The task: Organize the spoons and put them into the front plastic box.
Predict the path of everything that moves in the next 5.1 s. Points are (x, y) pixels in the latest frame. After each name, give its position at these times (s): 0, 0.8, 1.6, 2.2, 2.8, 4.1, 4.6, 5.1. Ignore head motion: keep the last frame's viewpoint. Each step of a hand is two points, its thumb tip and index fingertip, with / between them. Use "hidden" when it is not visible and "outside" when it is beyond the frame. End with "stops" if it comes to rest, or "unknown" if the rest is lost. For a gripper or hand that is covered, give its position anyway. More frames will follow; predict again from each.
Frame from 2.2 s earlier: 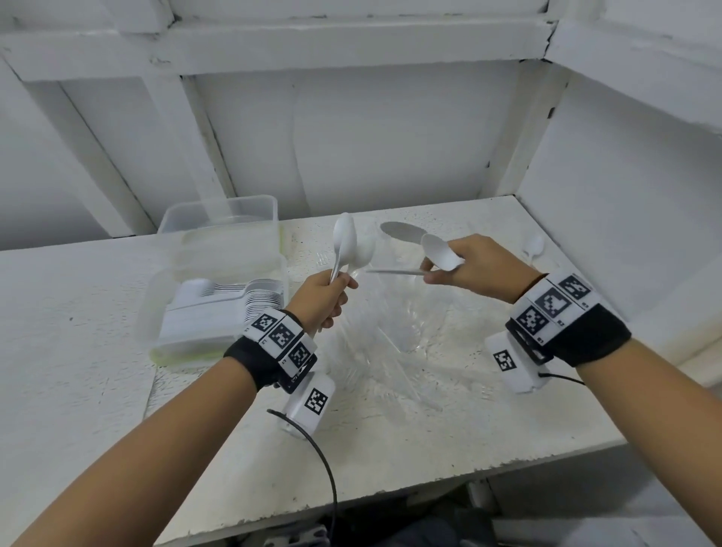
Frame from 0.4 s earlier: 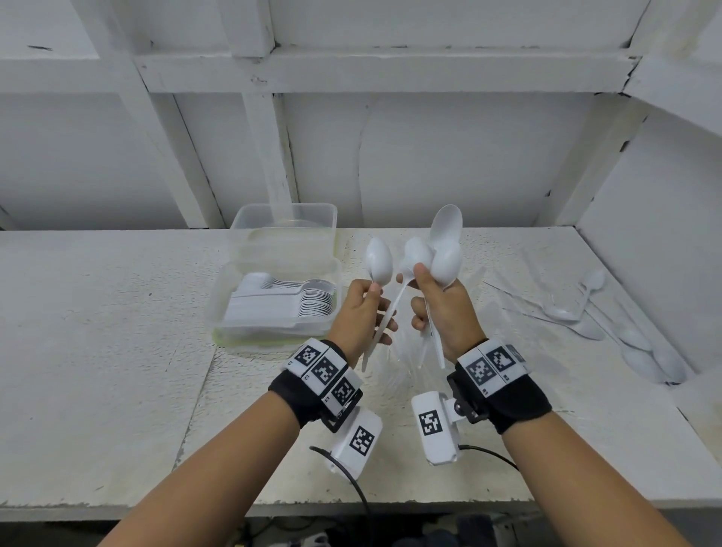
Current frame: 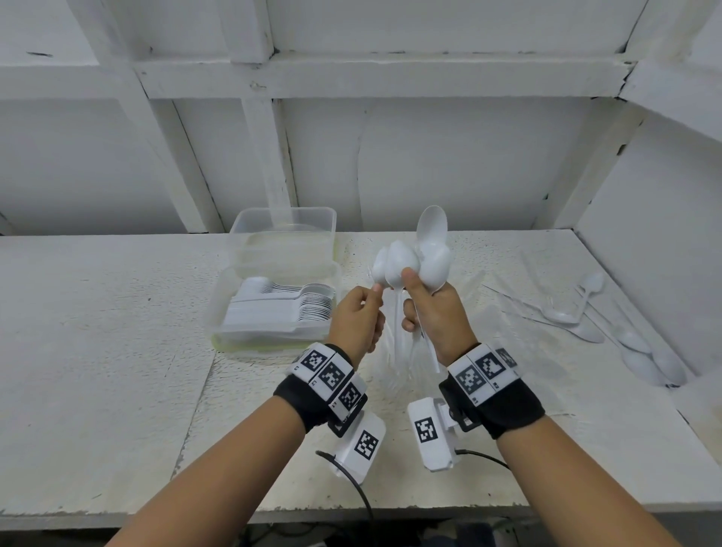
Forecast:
stack of white plastic spoons: (381, 282) (389, 285) (379, 288) (382, 299) (398, 319) (392, 326) (386, 310) (322, 290)
bunch of white plastic spoons: (429, 259) (431, 259) (416, 264) (403, 300) hidden hidden hidden hidden
left hand: (379, 282)/(381, 304) (387, 285)/(393, 307) (382, 284)/(391, 298) (386, 290)/(400, 293) (401, 312)/(412, 322) (403, 311)/(415, 325) (384, 319)/(388, 334) (322, 292)/(318, 289)
right hand: (403, 266)/(395, 281) (401, 268)/(407, 257) (404, 273)/(411, 264) (392, 289)/(386, 287) (419, 257)/(410, 257) (410, 265)/(394, 269) (415, 273)/(399, 268) (329, 289)/(323, 279)

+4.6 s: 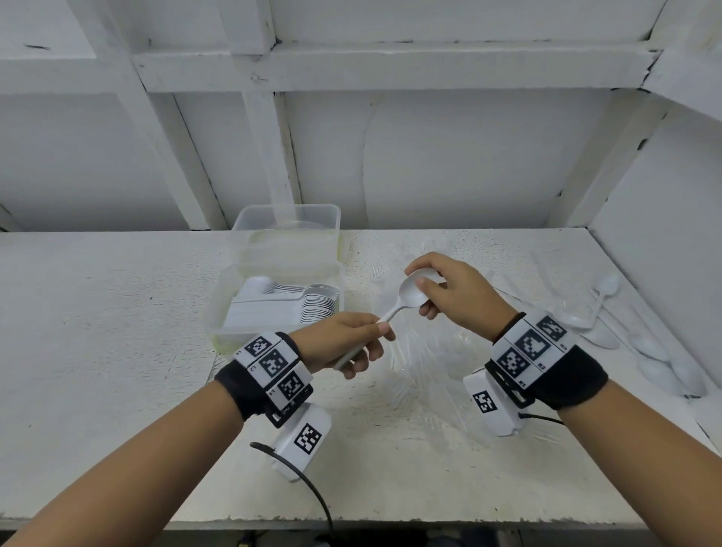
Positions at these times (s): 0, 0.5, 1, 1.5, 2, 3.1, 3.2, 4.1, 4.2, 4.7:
stack of white plastic spoons: (390, 315) (324, 293) (268, 271) (261, 286) (269, 289) hidden hidden hidden hidden hidden
white plastic spoon: (566, 318) (566, 318) (566, 318) (566, 318) (566, 318) (566, 318) (566, 318) (566, 318) (554, 319) (521, 260)
left hand: (388, 324)/(392, 340) (324, 295)/(320, 291) (242, 259)/(238, 245) (224, 287)/(225, 270) (223, 286)/(225, 270) (310, 239)/(314, 233) (368, 241)/(373, 237) (514, 305)/(528, 294) (519, 302)/(519, 299) (502, 271)/(499, 275)
right hand: (420, 276)/(404, 271) (331, 292)/(325, 282) (287, 269)/(280, 262) (278, 275)/(268, 276) (292, 287)/(283, 286) (380, 242)/(367, 248) (422, 253)/(408, 258) (582, 329)/(576, 316) (568, 330)/(564, 322) (581, 304)/(563, 300)

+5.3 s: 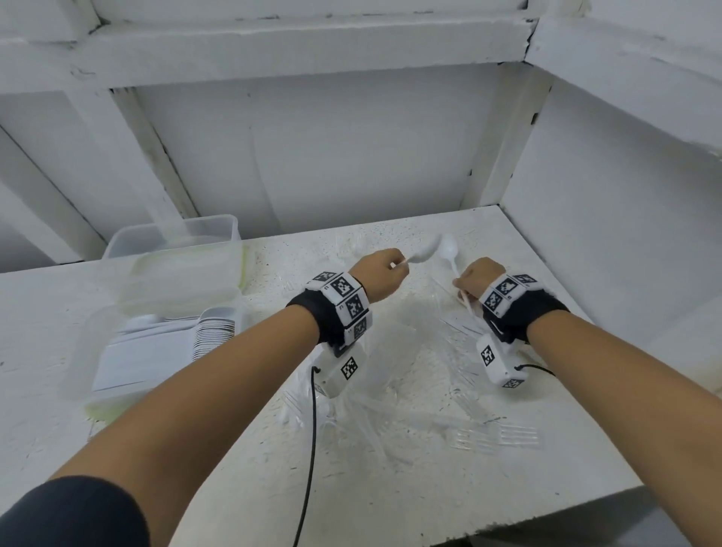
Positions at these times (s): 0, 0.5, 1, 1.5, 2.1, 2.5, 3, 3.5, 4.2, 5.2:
white plastic spoon: (420, 253) (512, 279) (511, 265) (493, 252) (416, 226) (459, 246) (498, 302) (494, 274) (386, 234) (256, 279)
white plastic spoon: (453, 262) (563, 245) (557, 258) (560, 284) (537, 289) (509, 266) (583, 268) (586, 235) (483, 332) (311, 300)
white plastic spoon: (493, 345) (493, 345) (493, 345) (493, 345) (493, 345) (493, 345) (493, 345) (506, 275) (405, 253) (298, 275)
left hand: (408, 261)/(406, 269) (472, 297)/(477, 284) (467, 295)/(473, 258) (463, 281)/(459, 277) (394, 256)/(389, 258) (423, 271)/(421, 278) (482, 322)/(467, 326) (465, 288)/(458, 289) (372, 277)/(374, 283) (276, 322)/(283, 327)
right hand: (458, 280)/(466, 292) (558, 271)/(553, 282) (554, 290)/(541, 296) (573, 327)/(579, 327) (536, 302)/(543, 323) (504, 291)/(507, 288) (565, 288)/(560, 287) (564, 273)/(574, 255) (488, 352)/(499, 342) (351, 243)/(363, 252)

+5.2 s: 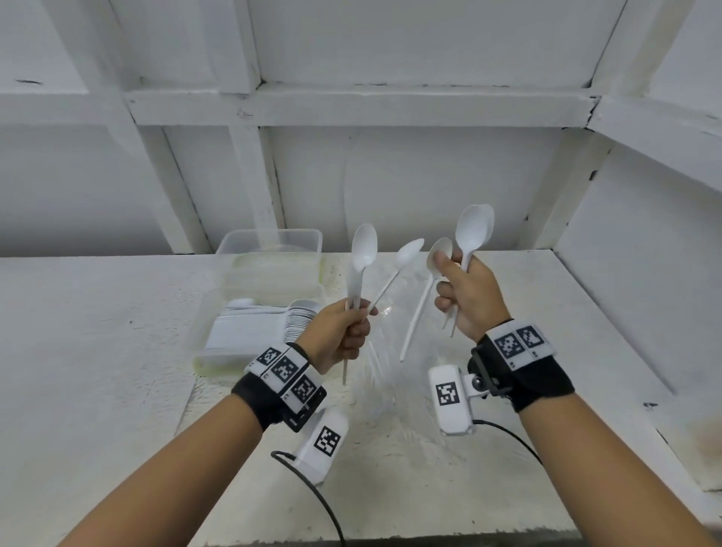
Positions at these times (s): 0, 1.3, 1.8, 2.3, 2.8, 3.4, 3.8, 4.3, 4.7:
white plastic spoon: (360, 271) (358, 301) hidden hidden hidden hidden hidden hidden hidden
white plastic spoon: (470, 246) (458, 244) (398, 266) (399, 258) hidden hidden hidden hidden hidden
stack of white plastic spoons: hidden (411, 294) (370, 332) (344, 315) (362, 319) (358, 317) (353, 325) (326, 319) (287, 328)
left hand: (363, 311)/(372, 314) (350, 301)/(363, 332) (364, 317)/(381, 327) (349, 303)/(360, 312) (366, 309)/(377, 318) (365, 308)/(374, 307) (360, 315)/(371, 321) (329, 323)/(332, 339) (272, 338)/(254, 350)
right hand: (435, 253)/(446, 260) (434, 256)/(437, 271) (377, 291)/(379, 301) (392, 274)/(391, 288) (371, 298)/(374, 306) (372, 301)/(369, 295) (363, 301)/(351, 296) (322, 315)/(320, 310) (300, 335)/(290, 319)

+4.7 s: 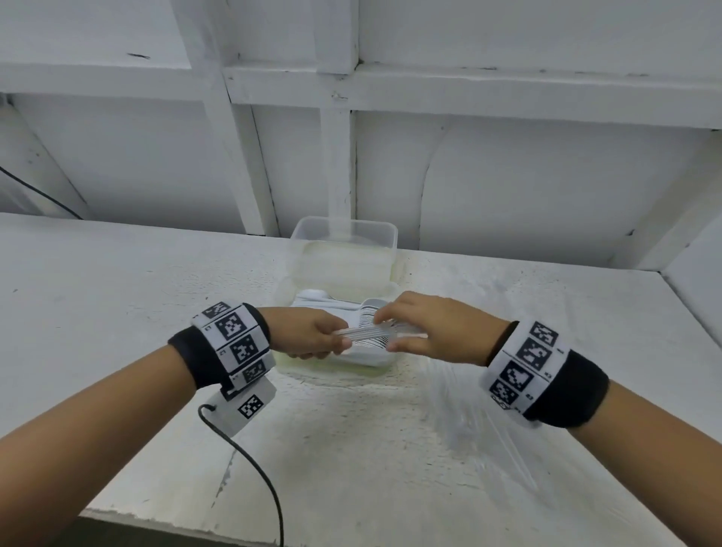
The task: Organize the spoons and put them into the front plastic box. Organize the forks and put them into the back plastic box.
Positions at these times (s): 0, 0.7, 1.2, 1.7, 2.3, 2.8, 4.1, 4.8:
stack of white plastic spoons: (370, 333) (360, 241) (332, 267) (329, 274) (335, 297) (322, 298) (327, 299) hidden
left hand: (353, 340)/(335, 351) (333, 298)/(342, 294) (334, 300)/(343, 298) (329, 299)/(341, 302) (323, 305)/(330, 316) (294, 285)/(299, 277) (279, 284)/(278, 276) (442, 365)/(447, 363)
right hand: (384, 342)/(372, 323) (381, 250)/(376, 246) (350, 273)/(349, 268) (350, 273)/(347, 269) (330, 289)/(328, 284) (350, 296)/(348, 295) (363, 295)/(355, 291) (487, 400)/(479, 382)

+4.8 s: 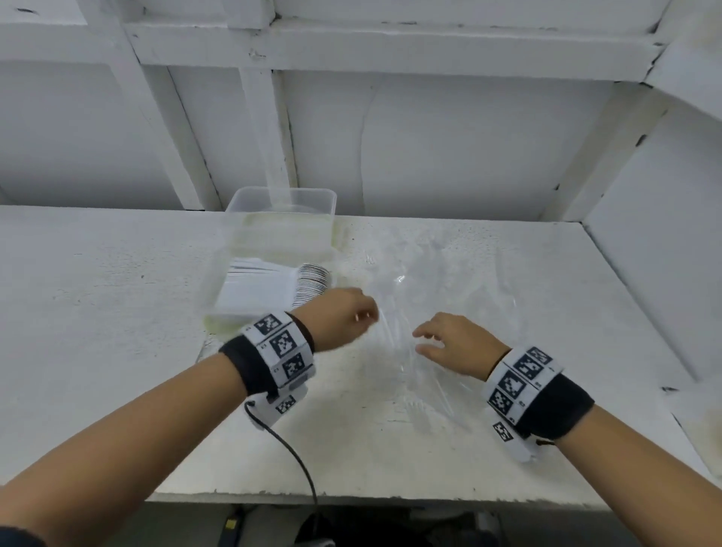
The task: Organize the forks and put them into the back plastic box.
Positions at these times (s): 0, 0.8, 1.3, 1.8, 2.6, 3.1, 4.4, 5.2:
clear plastic fork: hidden hidden (424, 313) (462, 260) (479, 321) (483, 306) (505, 241) (454, 292)
left hand: (371, 317)/(378, 316) (376, 330)/(381, 329) (356, 320)/(380, 317) (372, 309)/(381, 296) (433, 366)/(435, 362) (414, 352)/(417, 354) (410, 293)/(407, 320) (398, 288)/(386, 313)
right hand: (416, 346)/(412, 332) (449, 341)/(444, 329) (426, 309)/(407, 301) (471, 258)/(452, 251) (482, 323)/(471, 331) (476, 316)/(470, 330) (495, 232)/(485, 233) (462, 301)/(454, 307)

